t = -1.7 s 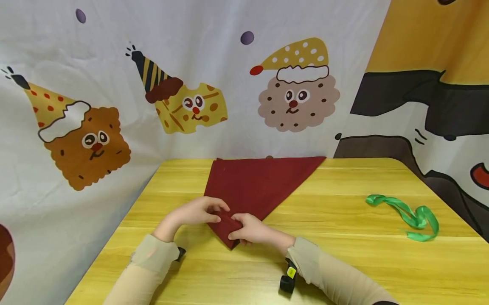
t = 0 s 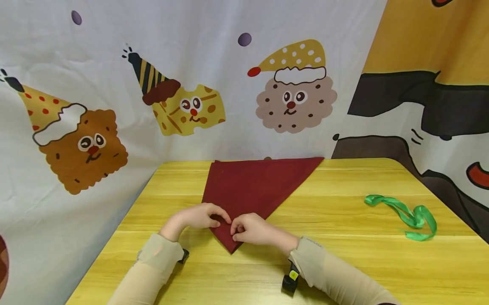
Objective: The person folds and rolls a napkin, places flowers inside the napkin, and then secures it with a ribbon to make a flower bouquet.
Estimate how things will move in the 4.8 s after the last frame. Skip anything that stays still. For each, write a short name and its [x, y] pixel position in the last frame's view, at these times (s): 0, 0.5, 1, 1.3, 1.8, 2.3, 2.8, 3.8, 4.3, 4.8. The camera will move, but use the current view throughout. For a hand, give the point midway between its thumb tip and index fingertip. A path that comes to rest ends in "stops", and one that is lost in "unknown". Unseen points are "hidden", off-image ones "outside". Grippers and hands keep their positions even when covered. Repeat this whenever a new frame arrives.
left hand: [225, 225] [219, 224] [216, 224] [215, 228] [214, 231] [219, 235] [222, 233] [234, 214] [242, 210] [246, 211]
right hand: [234, 238] [233, 243] [233, 244] [233, 245] [231, 252] [234, 248] [235, 245] [248, 227] [255, 221] [257, 220]

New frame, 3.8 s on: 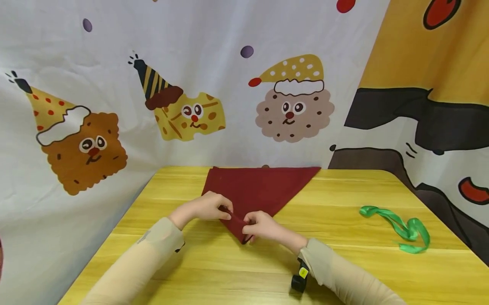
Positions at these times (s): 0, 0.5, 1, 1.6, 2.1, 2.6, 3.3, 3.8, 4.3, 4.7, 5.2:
left hand: [231, 219] [239, 215] [243, 217] [243, 217] [238, 220] [236, 228] [235, 228] [237, 225] [239, 222] [239, 218] [244, 210]
right hand: [245, 233] [252, 228] [254, 226] [245, 234] [247, 235] [247, 240] [247, 235] [248, 230] [248, 232] [252, 225] [257, 218]

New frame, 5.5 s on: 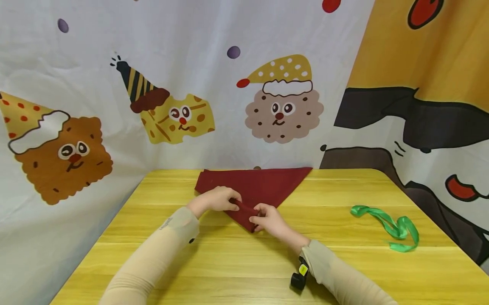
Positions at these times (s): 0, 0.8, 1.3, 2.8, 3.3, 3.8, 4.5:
left hand: [240, 210] [248, 207] [249, 209] [249, 214] stops
right hand: [251, 218] [256, 214] [257, 216] [256, 227] [254, 229] [253, 232] [255, 224]

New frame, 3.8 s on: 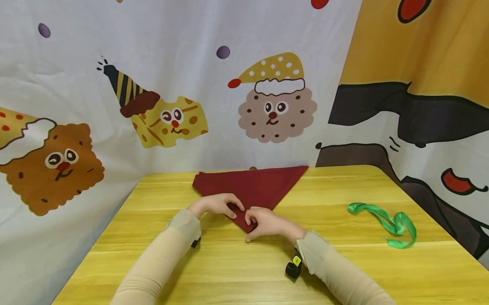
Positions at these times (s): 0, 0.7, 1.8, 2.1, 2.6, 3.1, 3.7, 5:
left hand: [240, 215] [242, 217] [242, 215] [241, 216] [239, 214] [238, 216] [241, 210] [253, 205]
right hand: [249, 234] [251, 226] [250, 223] [250, 223] [251, 223] [252, 224] [257, 218] [268, 210]

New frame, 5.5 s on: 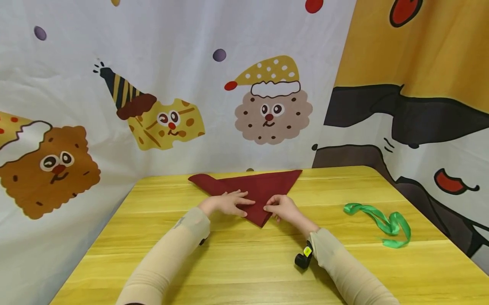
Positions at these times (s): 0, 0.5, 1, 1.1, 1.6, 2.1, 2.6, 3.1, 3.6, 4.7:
right hand: [266, 209] [268, 215] [267, 216] [266, 216] [267, 214] [256, 223] [259, 226] [261, 222] stops

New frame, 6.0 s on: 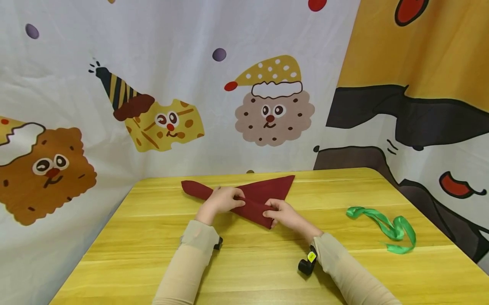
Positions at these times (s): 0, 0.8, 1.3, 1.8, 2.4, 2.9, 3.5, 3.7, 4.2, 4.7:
left hand: [246, 203] [248, 198] [251, 206] [254, 210] unknown
right hand: [264, 214] [269, 212] [270, 211] [272, 207] [274, 214] [273, 218] [269, 217] [267, 220] [267, 224] [269, 223]

